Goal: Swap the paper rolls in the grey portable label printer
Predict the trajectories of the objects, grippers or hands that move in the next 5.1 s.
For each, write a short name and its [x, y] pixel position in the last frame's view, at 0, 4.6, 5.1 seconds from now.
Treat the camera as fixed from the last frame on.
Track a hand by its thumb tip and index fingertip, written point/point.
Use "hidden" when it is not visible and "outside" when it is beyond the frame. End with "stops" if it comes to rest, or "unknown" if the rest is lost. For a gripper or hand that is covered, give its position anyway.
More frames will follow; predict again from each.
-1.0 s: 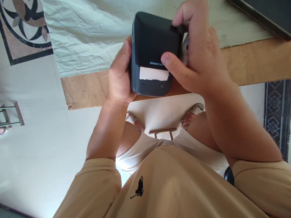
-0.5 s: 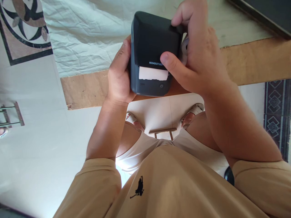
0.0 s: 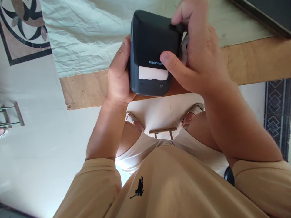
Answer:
white paper roll with wide core: hidden [219, 16] [225, 9]
left hand: [126, 33]/[152, 19] [132, 34]/[143, 45] unknown
right hand: [164, 53]/[167, 27] [226, 16]/outside [186, 61]/[177, 45]

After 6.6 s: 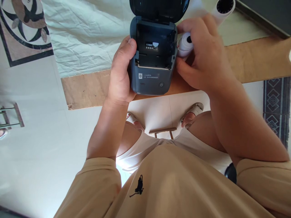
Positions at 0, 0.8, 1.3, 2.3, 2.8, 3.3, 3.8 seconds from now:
grey portable label printer: [154, 51] [153, 52] [151, 57] [157, 53] [154, 55] [154, 56] [151, 49]
white paper roll with narrow core: [185, 45] [186, 48] [170, 26] [159, 60] hidden hidden hidden
left hand: [136, 30]/[145, 46] [136, 38]/[148, 46] [131, 41]/[145, 43] [74, 12]/outside [128, 22]/[144, 25] [146, 50]/[151, 43] [92, 19]/[121, 15]
right hand: [181, 60]/[171, 34] [187, 63]/[173, 35] [165, 41]/[154, 2] [188, 29]/outside [156, 57]/[159, 20] [158, 64]/[158, 19] [161, 55]/[159, 9]

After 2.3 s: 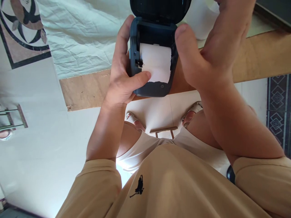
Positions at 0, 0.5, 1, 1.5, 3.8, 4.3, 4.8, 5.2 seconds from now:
grey portable label printer: [154, 51] [152, 54] [151, 55] [148, 47] [150, 59] [148, 49] stops
white paper roll with narrow core: [155, 59] hidden hidden hidden [159, 52] [194, 35] [186, 51] [189, 55]
right hand: [186, 25]/outside [154, 56]/[156, 16] [156, 63]/[155, 16] [159, 54]/[155, 4] [172, 33]/[174, 8] [171, 53]/[177, 36] [179, 69]/[180, 34] [174, 68]/[181, 45]

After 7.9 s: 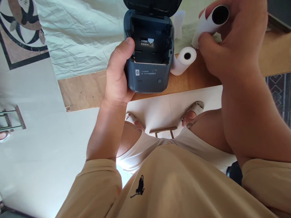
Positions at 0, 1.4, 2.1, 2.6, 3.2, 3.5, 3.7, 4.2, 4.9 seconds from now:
grey portable label printer: [149, 48] [148, 55] [150, 50] [153, 52] [150, 52] [150, 52] [150, 51] [148, 47] [147, 50]
white paper roll with wide core: [211, 25] [158, 33] [151, 54] hidden hidden hidden hidden hidden hidden
left hand: [114, 4]/[149, 48] [113, 30]/[149, 49] [143, 64]/[143, 29] [141, 73]/[147, 34] [137, 54]/[145, 40] [139, 53]/[145, 39] [121, 44]/[139, 27] [111, 26]/[145, 32] [119, 31]/[138, 39]
right hand: [204, 48]/outside [165, 45]/[155, 30] [214, 35]/[175, 18] outside [161, 51]/[165, 20] [161, 53]/[163, 23] [162, 54]/[163, 24] [163, 53]/[162, 19] [161, 60]/[160, 25]

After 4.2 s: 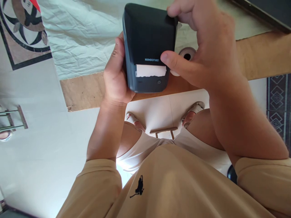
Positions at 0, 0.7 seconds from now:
left hand: [113, 28]/[146, 33] [120, 33]/[138, 40]
right hand: [163, 54]/[163, 21] [162, 61]/[160, 26]

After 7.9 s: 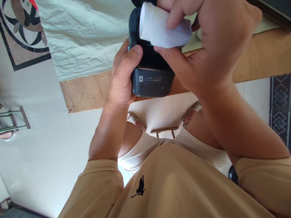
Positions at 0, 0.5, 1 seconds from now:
grey portable label printer: [152, 61] [154, 56] [156, 51]

